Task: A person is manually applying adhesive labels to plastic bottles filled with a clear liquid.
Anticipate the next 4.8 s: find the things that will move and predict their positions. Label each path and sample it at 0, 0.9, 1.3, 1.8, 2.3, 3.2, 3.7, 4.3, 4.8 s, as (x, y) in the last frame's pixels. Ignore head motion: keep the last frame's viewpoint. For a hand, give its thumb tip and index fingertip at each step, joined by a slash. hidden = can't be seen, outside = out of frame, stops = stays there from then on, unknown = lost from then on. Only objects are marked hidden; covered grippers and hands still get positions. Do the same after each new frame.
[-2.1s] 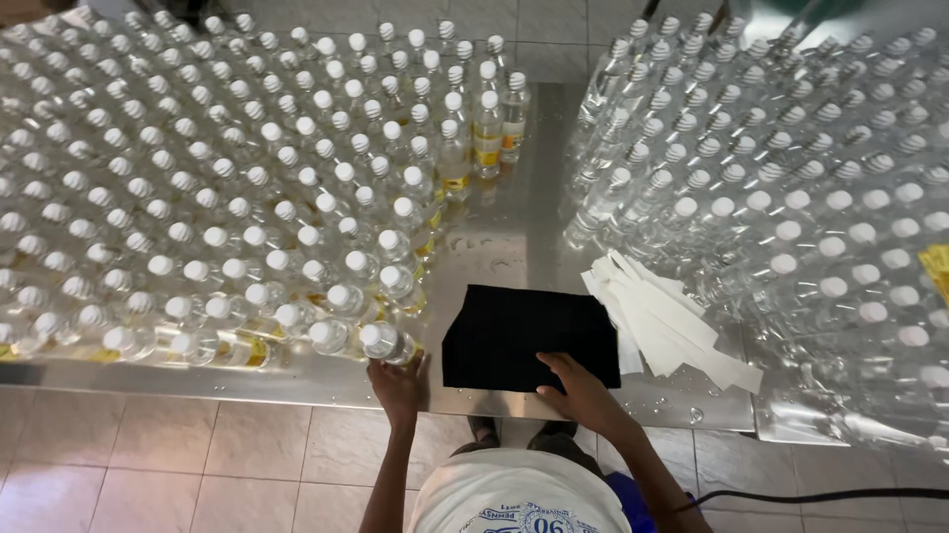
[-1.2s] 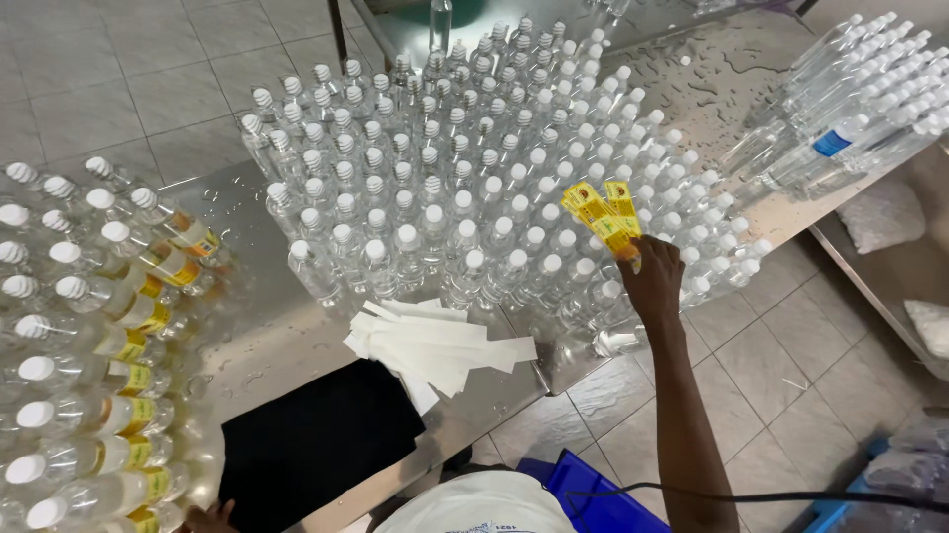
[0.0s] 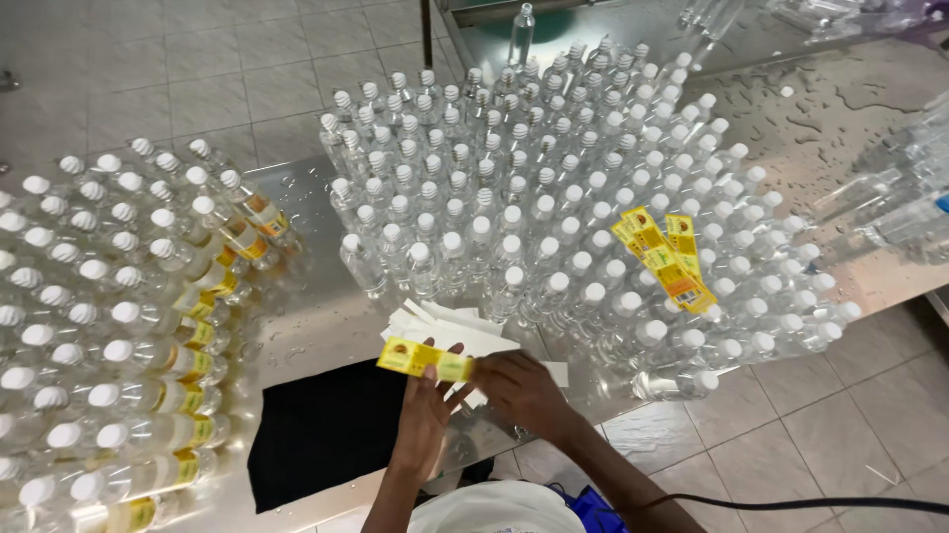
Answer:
clear bottle with white cap: hidden (391, 343) (357, 417) stops
yellow adhesive label: (427, 360) (258, 477) (260, 460) (229, 474) (232, 479) (232, 442) (252, 442) (261, 420) (230, 480)
left hand: (431, 376)/(432, 345) (271, 473)/(279, 463) (281, 449)/(285, 432) (285, 458)/(299, 447) (273, 423)/(287, 419) (279, 438)/(294, 426) (279, 434)/(290, 428) (246, 433)/(246, 424) (290, 434)/(299, 421)
right hand: (482, 389)/(474, 385) (381, 314)/(404, 316) (325, 384)/(339, 389) (288, 415)/(290, 396) (286, 423)/(277, 404) (285, 453)/(271, 414) (287, 453)/(295, 408) (348, 437)/(354, 400) (308, 443)/(308, 423)

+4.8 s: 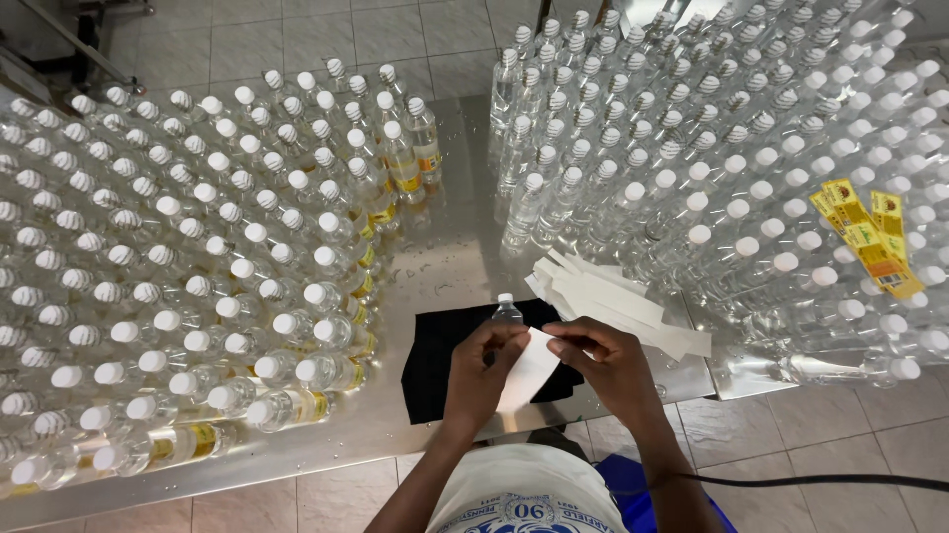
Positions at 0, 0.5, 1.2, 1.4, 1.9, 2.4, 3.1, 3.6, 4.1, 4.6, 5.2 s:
yellow adhesive label: (528, 369) (549, 340) (538, 348) (549, 340) (538, 357) (558, 344) (646, 322) (685, 359) (743, 309) (737, 303) (569, 342)
left hand: (529, 343)/(529, 334) (526, 345)/(531, 341) (527, 354)/(534, 348) (525, 349)/(532, 342) (531, 351)/(538, 349) (545, 332)/(550, 323) (654, 344)/(643, 306) (651, 318)/(658, 315) (565, 306)/(558, 307) (626, 313)/(654, 340) (551, 351)/(550, 358)
right hand: (551, 353)/(547, 336) (538, 357)/(551, 311) (536, 367)/(533, 323) (546, 357)/(540, 334) (570, 352)/(561, 359) (623, 345)/(615, 329) (650, 331)/(642, 325) (682, 333)/(677, 321) (808, 329)/(803, 320) (752, 348)/(742, 335) (652, 354)/(648, 316)

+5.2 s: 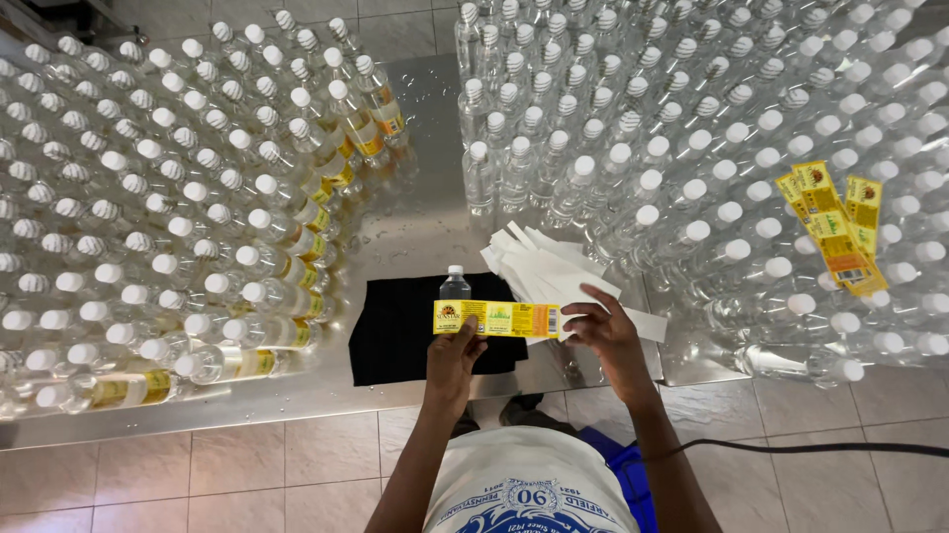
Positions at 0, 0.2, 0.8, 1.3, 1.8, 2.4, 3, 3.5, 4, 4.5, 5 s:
clear bottle with white cap: (455, 317) (455, 317) (455, 317) (455, 317) (455, 317) (455, 317) (402, 298) (364, 336) (338, 366) (261, 380) (266, 361)
yellow adhesive label: (497, 318) (481, 330) (454, 341) (454, 344) (454, 343) (463, 340) (434, 328) (393, 355) (354, 382) (279, 378) (279, 362)
left hand: (477, 326)/(479, 333) (466, 340)/(470, 345) (439, 349)/(420, 341) (439, 350)/(422, 343) (439, 350)/(422, 343) (440, 352)/(400, 338) (439, 349)/(427, 325) (411, 376)/(397, 326) (367, 388)/(344, 360) (295, 375)/(232, 391) (298, 353)/(222, 387)
right hand: (578, 336)/(582, 297) (500, 367)/(495, 350) (468, 350)/(487, 351) (468, 353)/(482, 356) (468, 352)/(478, 356) (450, 363)/(481, 347) (409, 371)/(475, 315) (405, 387)/(403, 332) (368, 413)/(362, 356) (433, 388)/(439, 351) (429, 385)/(431, 358)

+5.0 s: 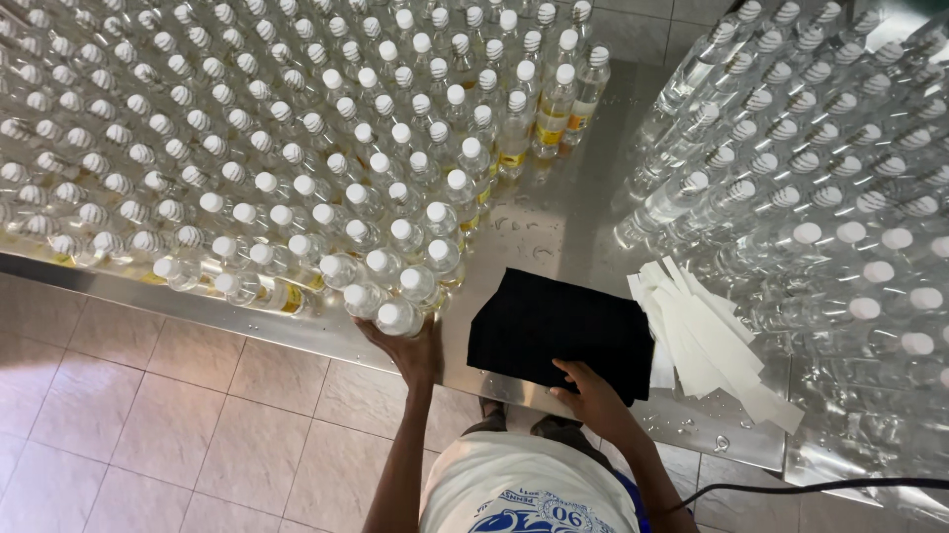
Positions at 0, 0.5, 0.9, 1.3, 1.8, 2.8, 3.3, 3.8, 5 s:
clear bottle with white cap: (402, 318) (351, 311) (349, 303) hidden hidden hidden (326, 297) stops
clear bottle with white cap: hidden hidden hidden (908, 369) (908, 369) (908, 369) (812, 320) (593, 330) (582, 335)
yellow adhesive label: (415, 324) (367, 315) (365, 306) hidden hidden hidden (347, 302) stops
yellow adhesive label: outside outside outside outside outside (737, 354) (612, 355) (569, 357) (566, 395)
left hand: (434, 321)/(357, 329) (387, 304)/(311, 329) (367, 290)/(282, 311) unknown
right hand: (554, 397)/(555, 369) (564, 405)/(561, 380) (639, 411)/(638, 387) outside outside (815, 393)/(830, 366) (785, 318)/(844, 315) (572, 328)/(593, 335) (600, 354)/(597, 329)

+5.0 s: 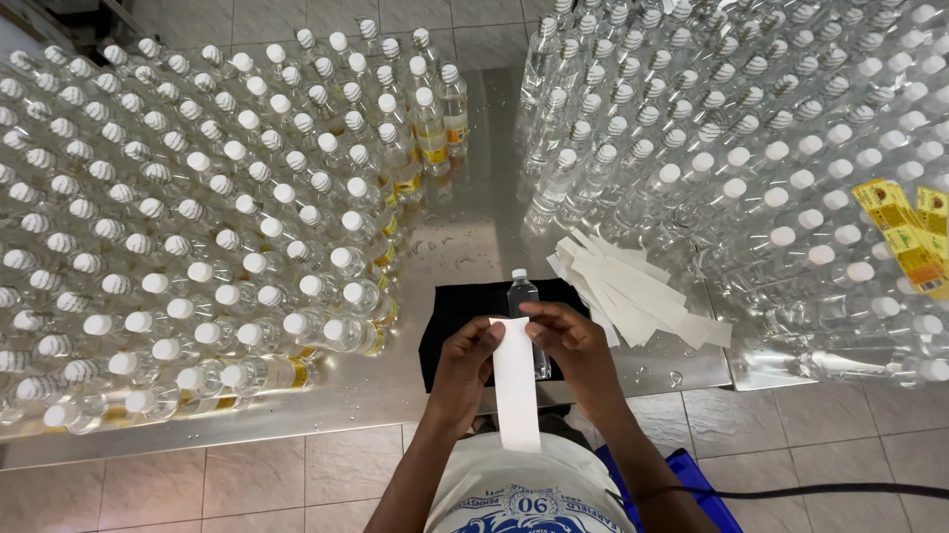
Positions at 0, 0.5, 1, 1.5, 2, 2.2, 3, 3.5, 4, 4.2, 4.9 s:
yellow adhesive label: (515, 383) (521, 381) (543, 333) (541, 310) (587, 323) (611, 343) (684, 335) (689, 332) (613, 294) (583, 304) (530, 346)
white label backing strip: hidden hidden hidden hidden hidden hidden (675, 312) (674, 329) (665, 298) (656, 305) (656, 305)
left hand: (503, 330)/(518, 332) (518, 329)/(523, 318) (514, 327)/(526, 317) (490, 328)/(506, 326) (570, 326)/(570, 301) (599, 320)/(599, 312) (665, 321)/(663, 311) (667, 347)/(670, 342) (567, 319)/(556, 315) (551, 320)/(549, 320) (492, 356)/(484, 360)
right hand: (532, 335)/(524, 313) (533, 336)/(528, 319) (531, 338)/(538, 328) (587, 319)/(596, 317) (606, 315)/(606, 305) (623, 317)/(620, 305) (697, 303)/(681, 310) (676, 317)/(676, 331) (692, 282)/(689, 282) (674, 296)/(667, 290) (564, 344)/(560, 355)

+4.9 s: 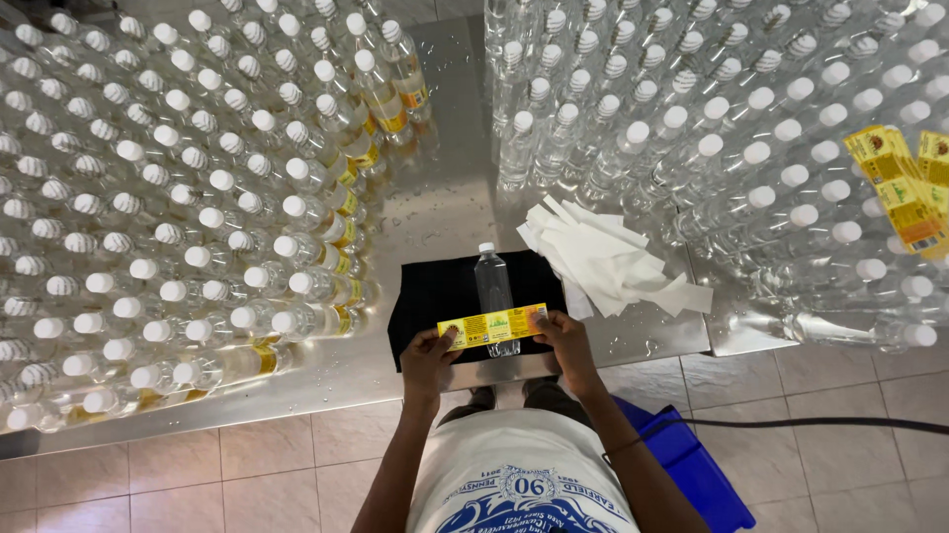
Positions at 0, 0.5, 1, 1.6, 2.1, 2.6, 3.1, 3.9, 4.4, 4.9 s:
clear bottle with white cap: (497, 301) (497, 301) (497, 301) (497, 301) (500, 286) (474, 268) (411, 317) (312, 392) hidden hidden
yellow adhesive label: (494, 326) (498, 327) (499, 327) (504, 325) (517, 313) (510, 305) (458, 318) (331, 389) hidden hidden
left hand: (456, 337)/(450, 340) (458, 335)/(456, 338) (457, 336)/(455, 338) (468, 332)/(464, 334) (479, 332)/(459, 320) (508, 330)/(479, 297) (478, 350)/(448, 306) (347, 391)/(315, 380) unknown
right hand: (532, 320)/(531, 330) (537, 322)/(537, 331) (538, 319)/(536, 329) (503, 340)/(534, 331) (503, 330)/(535, 313) (491, 341)/(545, 290) (460, 371)/(465, 335) (456, 383)/(443, 354) (678, 309)/(683, 293) (733, 207)/(755, 202)

